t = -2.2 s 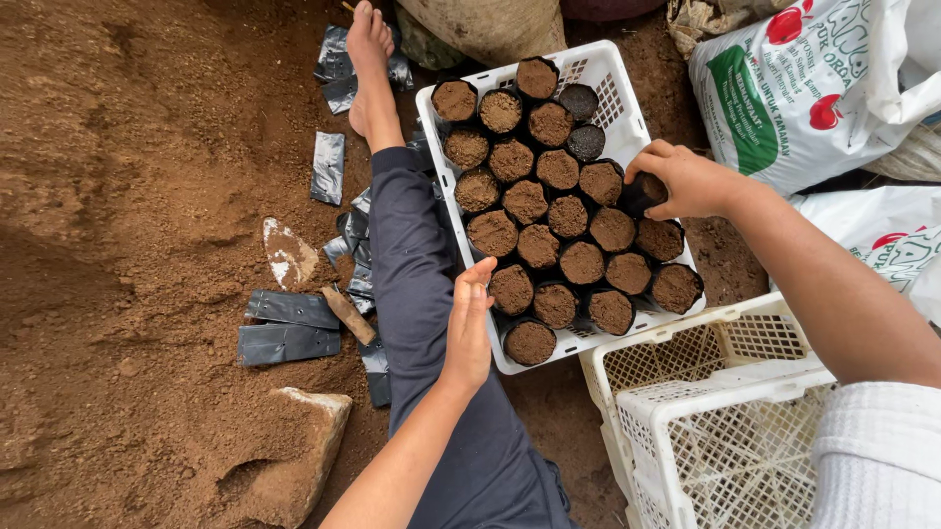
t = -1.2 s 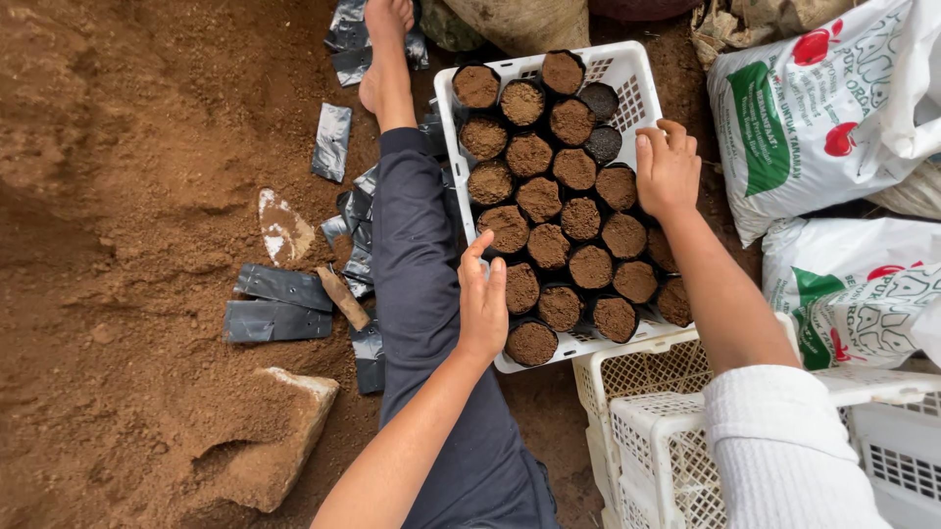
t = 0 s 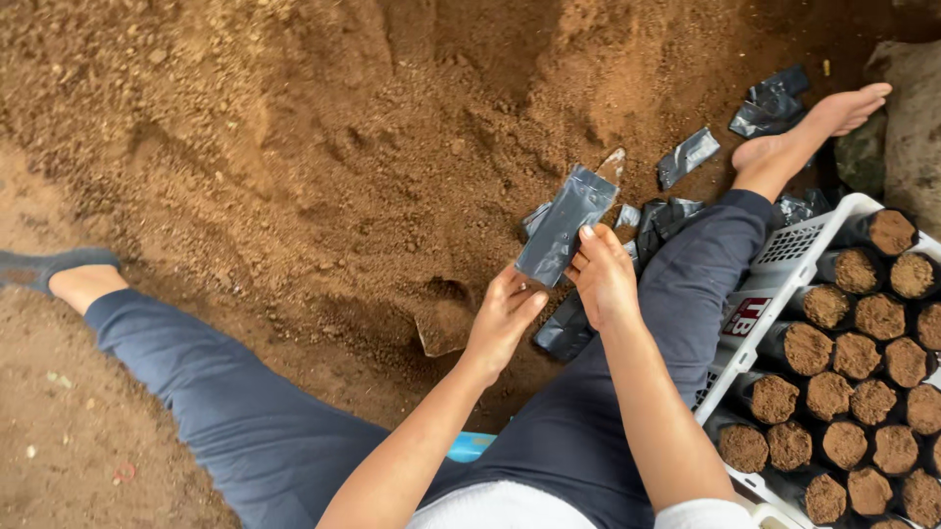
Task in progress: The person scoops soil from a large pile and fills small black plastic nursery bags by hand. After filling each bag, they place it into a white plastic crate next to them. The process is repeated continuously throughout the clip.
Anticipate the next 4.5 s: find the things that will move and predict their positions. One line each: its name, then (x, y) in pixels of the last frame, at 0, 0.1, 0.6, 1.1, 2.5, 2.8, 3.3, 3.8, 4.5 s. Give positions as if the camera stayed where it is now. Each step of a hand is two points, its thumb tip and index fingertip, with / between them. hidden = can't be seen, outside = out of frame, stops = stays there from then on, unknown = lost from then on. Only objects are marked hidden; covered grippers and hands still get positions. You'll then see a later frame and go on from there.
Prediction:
flat black plastic nursery bag: (566, 225) (561, 235) (501, 295) (560, 243) (465, 275) (541, 257) (541, 234) stops
black plastic nursery bag: hidden hidden hidden hidden (602, 293) (607, 316) (533, 311) (489, 336) (480, 318)
left hand: (536, 296)/(519, 269) (532, 279)/(540, 276) (498, 289)/(490, 307) (554, 286)/(561, 290) (438, 297)/(459, 257) (525, 296)/(523, 262) (541, 354)/(526, 342) (466, 336)/(434, 328) (459, 327)/(426, 353)
right hand: (587, 233)/(584, 237) (585, 245)/(583, 251) (596, 218)/(602, 218) (626, 228)/(640, 229) (687, 311)/(703, 280) (666, 317)/(679, 281) (548, 323)/(557, 317) (519, 328)/(550, 344) (504, 311)/(529, 316)

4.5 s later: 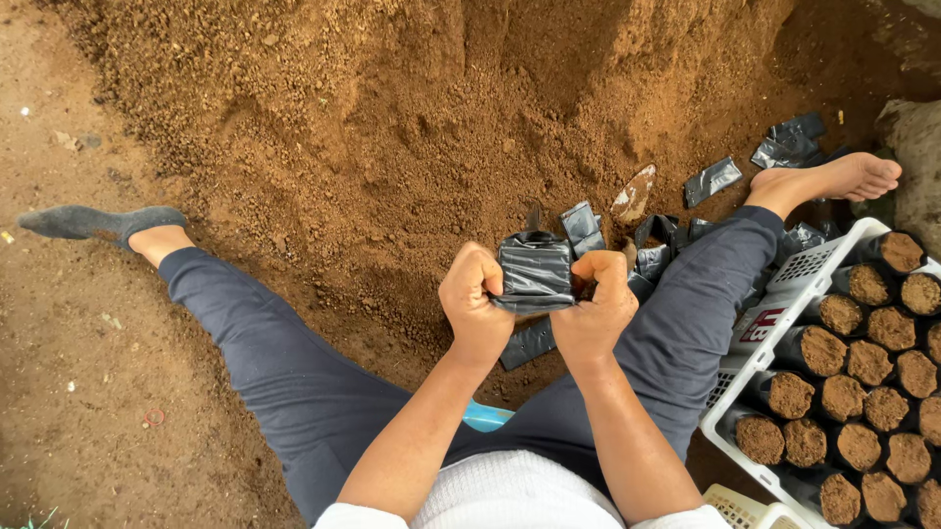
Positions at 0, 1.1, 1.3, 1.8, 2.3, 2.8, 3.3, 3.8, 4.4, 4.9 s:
black plastic nursery bag: (535, 272) (550, 244) (525, 240) (521, 255) (510, 248) (488, 281) (494, 267) (484, 266) (463, 247) (452, 236)
left hand: (518, 274)/(490, 289) (531, 262)/(497, 241) (510, 259)/(501, 244) (499, 262)/(478, 275) (489, 260)/(478, 261) (466, 288)/(467, 271) (466, 273)/(460, 260) (457, 266)/(459, 262) (432, 260)/(443, 230) (428, 245)/(433, 221)
right hand: (556, 269)/(581, 271) (543, 256)/(555, 245) (539, 275)/(570, 245) (545, 255)/(564, 274) (532, 255)/(549, 263) (587, 153)/(598, 152) (615, 86)/(634, 62) (538, 142)/(540, 134) (513, 180)/(517, 177) (535, 199)/(539, 216)

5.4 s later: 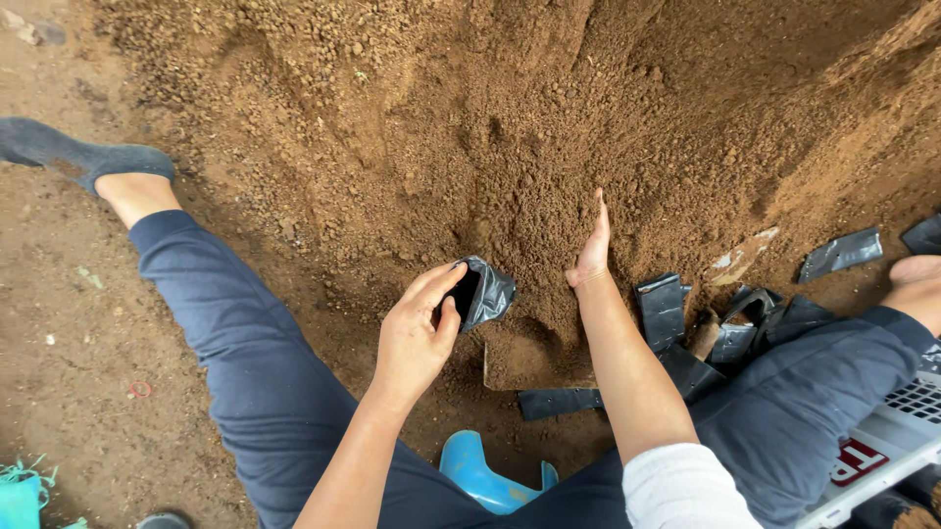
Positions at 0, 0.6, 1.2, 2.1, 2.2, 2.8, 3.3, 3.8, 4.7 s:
black plastic nursery bag: (481, 294) (493, 246) (540, 291) (545, 322) (545, 338) (541, 339) (533, 345) (526, 335) (553, 379)
left hand: (451, 299)/(461, 267) (469, 262)/(482, 229) (514, 296)/(526, 246) (530, 357)/(553, 308) (521, 353)/(541, 307) (519, 317)/(508, 314) (507, 298)/(496, 300) (485, 308)/(495, 288) (451, 339)/(535, 325)
right hand: (606, 190)/(578, 187) (620, 209)/(568, 198) (616, 243)/(567, 228) (549, 323)/(546, 303) (586, 297)/(592, 272) (573, 342)/(584, 347) (544, 371)/(555, 364) (533, 329)/(557, 329) (561, 379)/(566, 361)

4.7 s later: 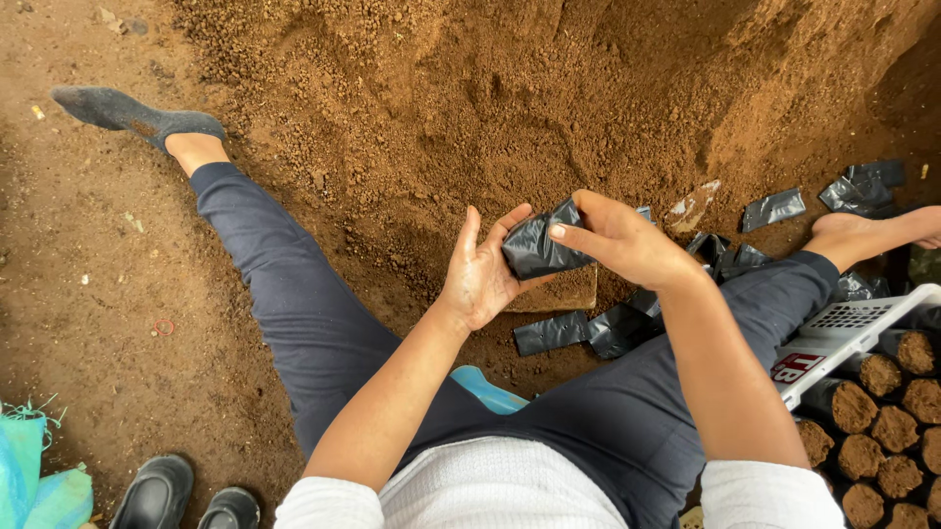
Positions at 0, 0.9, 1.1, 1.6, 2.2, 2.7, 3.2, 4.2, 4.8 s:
black plastic nursery bag: (547, 242) (547, 262) (546, 256) (538, 261) (554, 260) (544, 273) (554, 271) (618, 318) (543, 253)
left hand: (468, 209)/(531, 210) (475, 222)/(537, 221) (472, 224)/(530, 221) (471, 217)/(537, 219) (481, 229)/(535, 213) (467, 223)/(539, 228) (481, 229)/(546, 242) (566, 329)/(593, 305) (520, 168)/(510, 194)
right hand: (553, 231)/(556, 230) (567, 249)/(549, 247) (558, 253)/(555, 250) (554, 251)/(538, 248) (560, 251)/(558, 246) (559, 256)/(545, 260) (550, 285)/(562, 283) (637, 325)/(648, 321) (538, 286)/(533, 276)

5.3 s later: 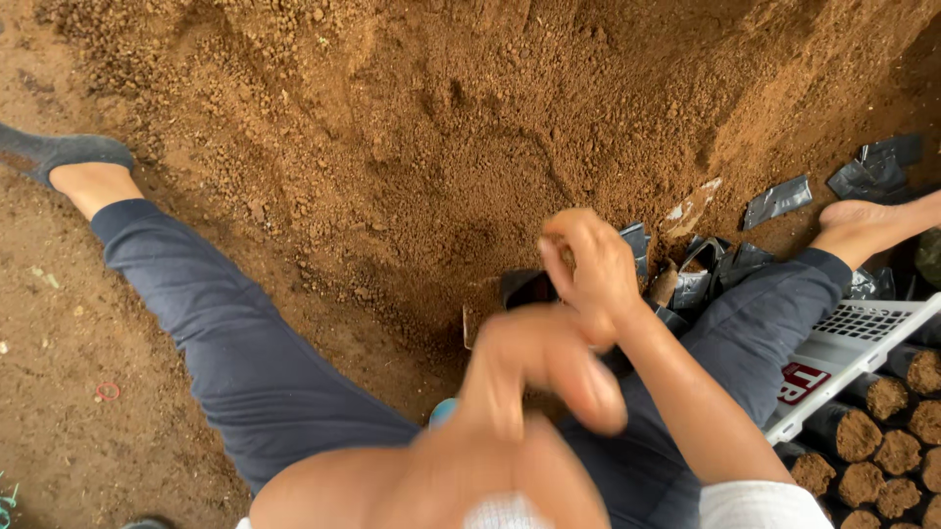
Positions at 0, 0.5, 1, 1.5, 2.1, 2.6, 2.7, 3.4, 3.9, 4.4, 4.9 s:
left hand: (540, 456)/(572, 464) (627, 395)/(632, 397) (409, 169)/(444, 171) (498, 169)/(495, 162) (515, 300)/(531, 286) (509, 293)/(507, 286) (510, 295)/(515, 285) (530, 266)/(542, 255) (549, 272)/(570, 271) (534, 243)/(538, 239) (524, 269)/(513, 259)
right hand: (548, 248)/(553, 232) (509, 126)/(516, 97) (543, 169)/(527, 164) (555, 174)/(527, 178) (621, 217)/(583, 214) (589, 233)/(576, 243) (590, 236)/(575, 250) (582, 292)/(572, 270) (565, 324)/(561, 292) (555, 319)/(559, 293) (549, 325)/(537, 276)

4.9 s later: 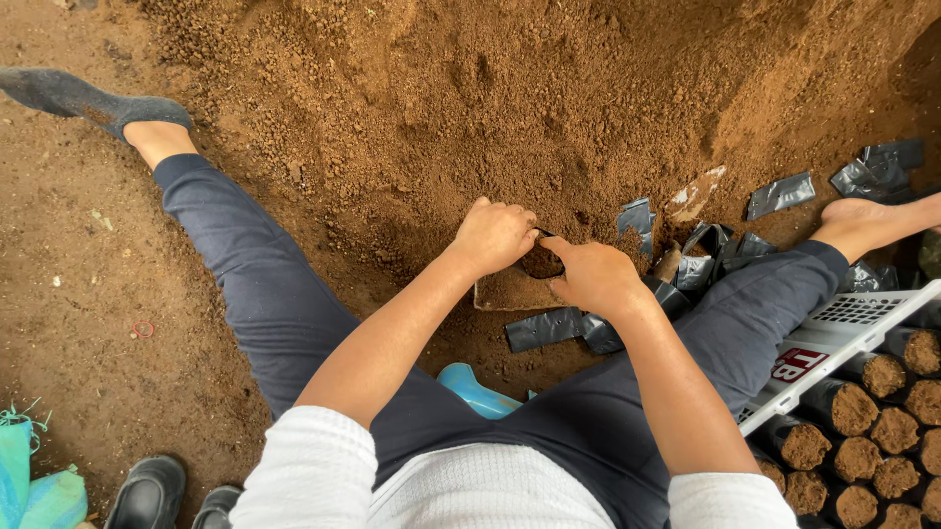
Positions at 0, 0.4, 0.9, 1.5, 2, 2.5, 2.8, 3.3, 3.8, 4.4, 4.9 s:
left hand: (534, 234)/(524, 228) (536, 234)/(530, 229) (522, 268)/(515, 272) (531, 282)/(534, 302) (544, 278)/(552, 295) (513, 260)/(516, 278) (526, 241)/(511, 251) (526, 243)/(514, 258) (515, 261)/(508, 271) (489, 177)/(464, 158) (534, 166)/(536, 160)
right hand: (554, 284)/(545, 239) (551, 292)/(548, 254) (543, 317)/(538, 273) (585, 293)/(575, 261) (561, 290)/(558, 281) (569, 278)/(566, 262) (551, 260)/(564, 274) (569, 260)/(577, 280) (558, 266)/(569, 284) (561, 202)/(569, 185) (599, 177)/(567, 169)

